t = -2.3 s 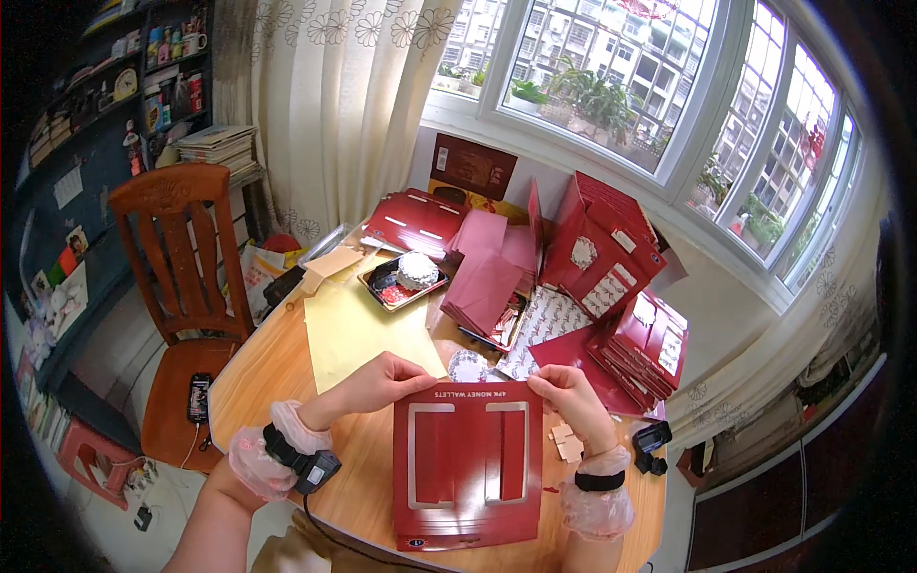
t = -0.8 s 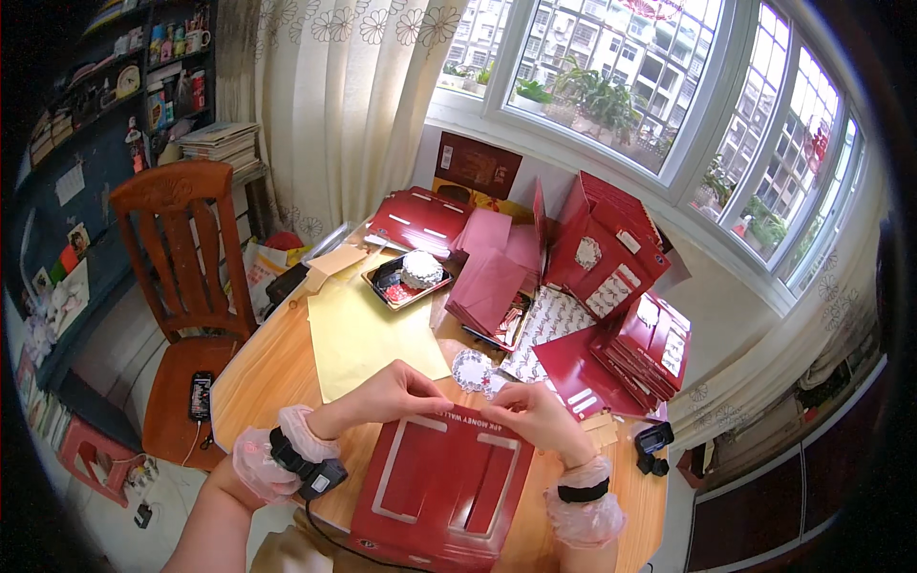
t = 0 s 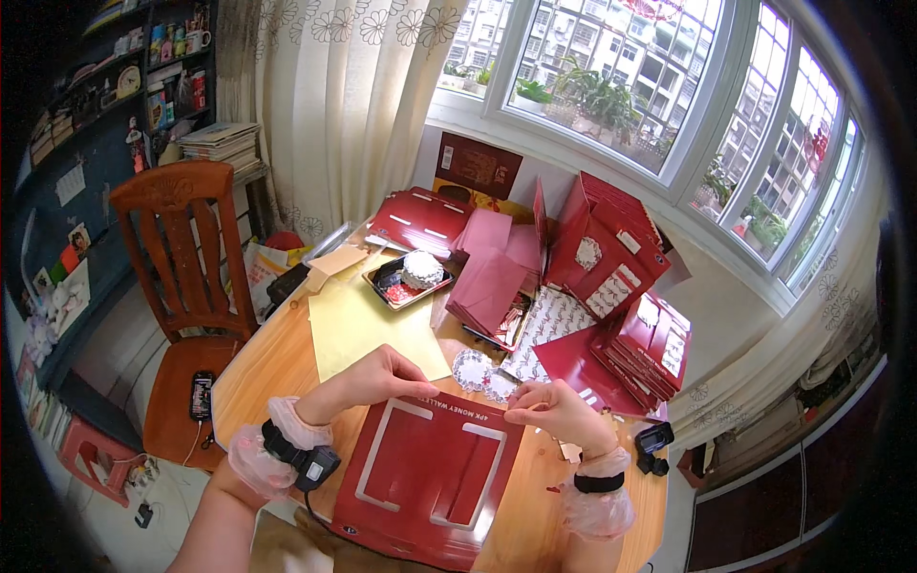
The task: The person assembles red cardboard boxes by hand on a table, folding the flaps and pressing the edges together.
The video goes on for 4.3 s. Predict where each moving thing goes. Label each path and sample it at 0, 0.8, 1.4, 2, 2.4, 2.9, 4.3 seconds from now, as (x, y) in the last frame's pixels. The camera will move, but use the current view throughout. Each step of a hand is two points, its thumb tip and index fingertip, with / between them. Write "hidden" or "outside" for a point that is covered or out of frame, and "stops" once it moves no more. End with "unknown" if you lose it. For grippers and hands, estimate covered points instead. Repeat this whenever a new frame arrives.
red cardboard money wallet box: (433, 476) (466, 460) (472, 450) (472, 441) (467, 455) (463, 468) (472, 476)
left hand: (433, 388)/(431, 393) (419, 360)/(437, 375) (417, 354)/(436, 365) (434, 371)/(434, 343) (441, 378)/(445, 355) (449, 385)/(453, 362) (447, 400)/(452, 386)
right hand: (507, 414)/(508, 414) (548, 391)/(546, 398) (552, 376)/(552, 380) (554, 371)/(550, 375) (497, 387)/(499, 365) (479, 403)/(480, 370) (473, 416)/(468, 383)

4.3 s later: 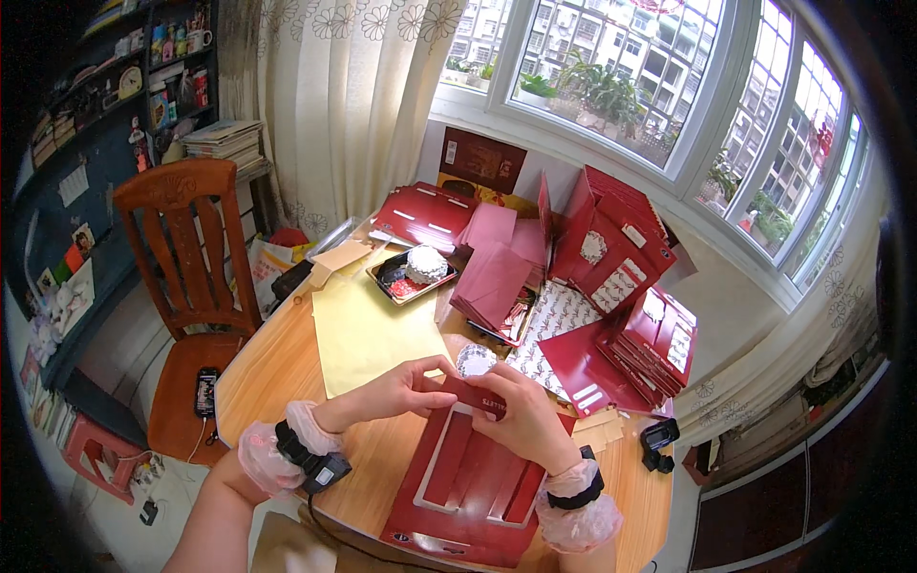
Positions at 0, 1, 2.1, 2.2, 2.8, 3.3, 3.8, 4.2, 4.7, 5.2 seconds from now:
red cardboard money wallet box: (476, 473) (467, 480) (454, 478) (451, 478) (441, 466) (445, 468) (452, 471) (436, 466) (427, 475) (422, 479)
left hand: (451, 396)/(456, 381) (454, 403)/(460, 387) (458, 405)/(469, 391) (458, 405)/(469, 391) (444, 383)/(453, 370) (444, 382)/(452, 370) (451, 403)/(463, 387) (446, 397)/(457, 382) (441, 406)/(457, 389) (454, 417)/(464, 400)
right hand: (477, 411)/(472, 378) (480, 418)/(477, 389) (475, 412)/(484, 396) (475, 413)/(484, 397) (503, 419)/(493, 382) (504, 416)/(500, 388) (500, 419)/(490, 391) (488, 413)/(498, 395) (485, 423)/(496, 410) (472, 419)/(480, 405)

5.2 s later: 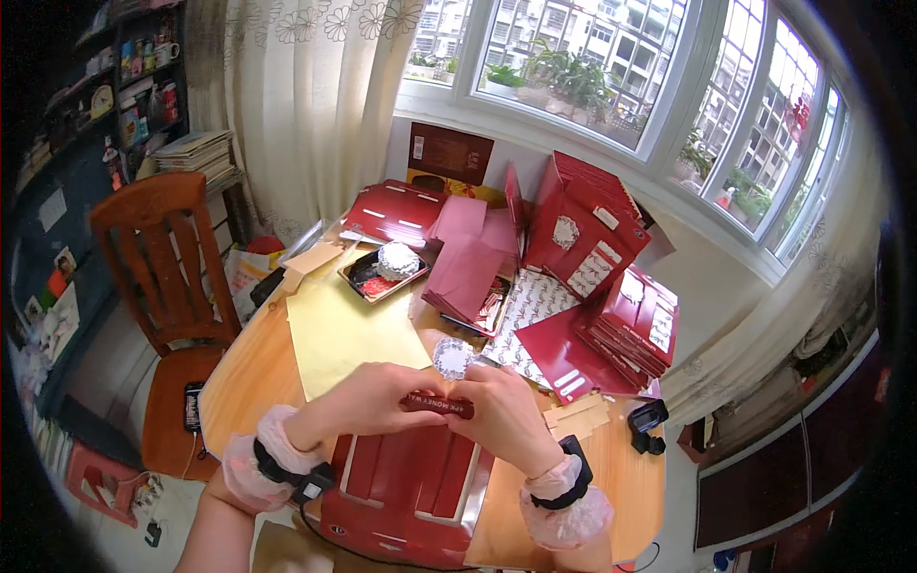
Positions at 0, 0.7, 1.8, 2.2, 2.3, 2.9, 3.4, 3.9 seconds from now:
red cardboard money wallet box: (405, 478) (412, 468) (407, 457) (396, 467) (391, 467) (394, 495) (394, 487) (391, 503)
left hand: (432, 414)/(441, 396) (441, 414)/(448, 384) (428, 394)/(437, 371) (418, 390)/(433, 368) (414, 391)/(431, 370) (429, 446)/(446, 421) (424, 430)/(434, 401) (425, 452)/(434, 432)
right hand: (451, 414)/(457, 399) (452, 402)/(464, 383) (470, 400)/(483, 375) (480, 385)/(479, 365) (493, 379)/(486, 366) (478, 418)/(474, 404) (471, 428)/(472, 414) (464, 445)/(467, 442)

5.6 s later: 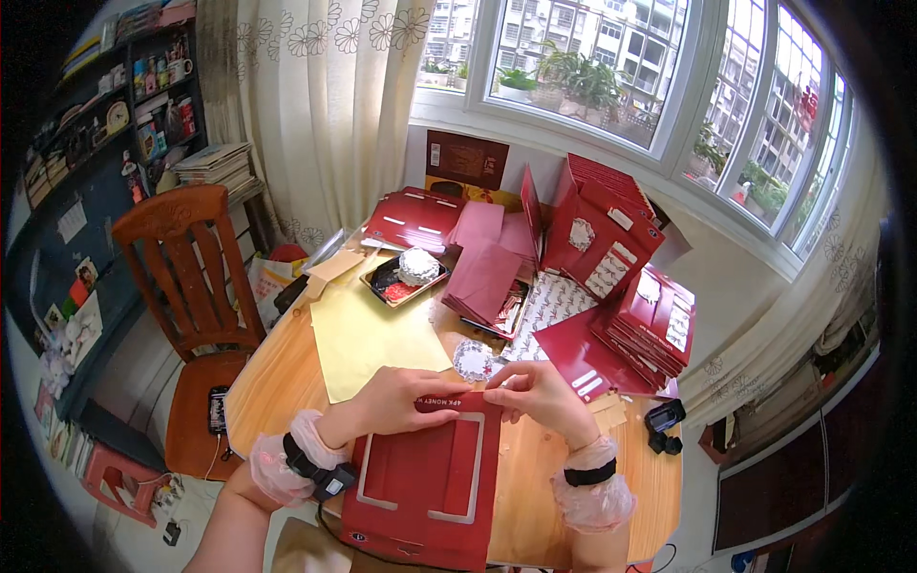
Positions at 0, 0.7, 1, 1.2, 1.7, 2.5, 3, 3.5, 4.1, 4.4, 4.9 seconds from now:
red cardboard money wallet box: (423, 473) (416, 470) (402, 471) (395, 456) (360, 463) (361, 463) (360, 461) (358, 464) (358, 462) (358, 458) (401, 468)
left hand: (451, 416)/(466, 387) (440, 400)/(463, 374) (442, 410)/(471, 384) (441, 414)/(470, 396) unknown
right hand: (486, 393)/(486, 392) (491, 388)/(486, 372) (493, 385)/(478, 382) (486, 391)/(471, 389) (475, 391)/(456, 387) (475, 401)/(464, 396) (472, 400)/(468, 395) (474, 408)/(467, 405) (475, 407)/(466, 402) (473, 402)/(463, 390) (477, 404)/(477, 385)

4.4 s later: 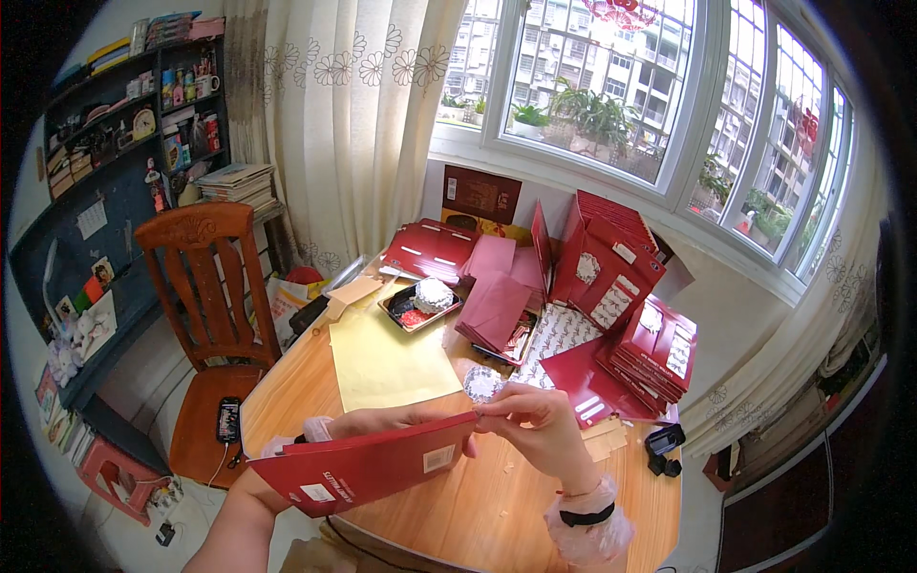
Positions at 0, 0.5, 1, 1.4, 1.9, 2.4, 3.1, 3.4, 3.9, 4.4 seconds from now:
red cardboard money wallet box: (371, 466) (410, 478) (422, 467) (427, 471) (430, 478) (435, 478) (440, 476) (433, 479) stops
right hand: (481, 417)/(472, 406) (485, 419)/(485, 402) (481, 422)/(501, 400) (486, 416)/(506, 395) (489, 419)/(507, 409) (490, 418)/(499, 406) (491, 399)/(493, 397) (483, 406)/(483, 404) (468, 406)/(468, 404) (483, 399)/(484, 401)

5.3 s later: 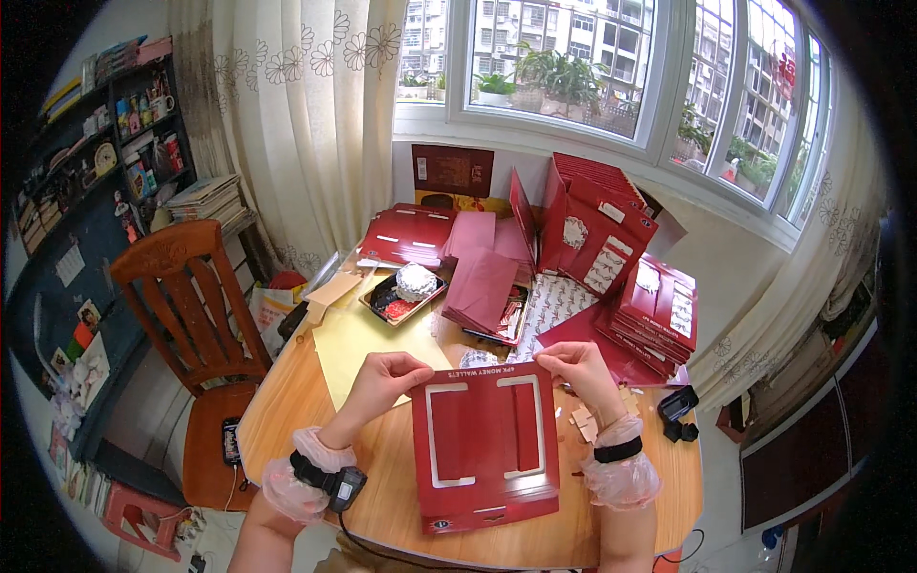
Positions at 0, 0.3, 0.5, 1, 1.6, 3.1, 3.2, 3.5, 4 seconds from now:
red cardboard money wallet box: (486, 446) (496, 444) (496, 445) (495, 451) (489, 463) (455, 476) (454, 475) (423, 448) (462, 454)
left hand: (427, 368)/(430, 368) (427, 365)/(434, 364) (427, 366)/(431, 366) (424, 368)/(430, 370) (441, 384)/(446, 386) (448, 386)/(462, 388) (448, 387)/(464, 384) (457, 405)/(479, 388) (398, 344)/(434, 345)
right hand: (541, 355)/(537, 356) (549, 356)/(547, 355) (549, 358)/(547, 358) (545, 361)/(544, 363) (514, 370)/(512, 372) (491, 374)/(472, 362) (485, 382)/(466, 367) (465, 401)/(452, 387) (497, 375)/(489, 372)

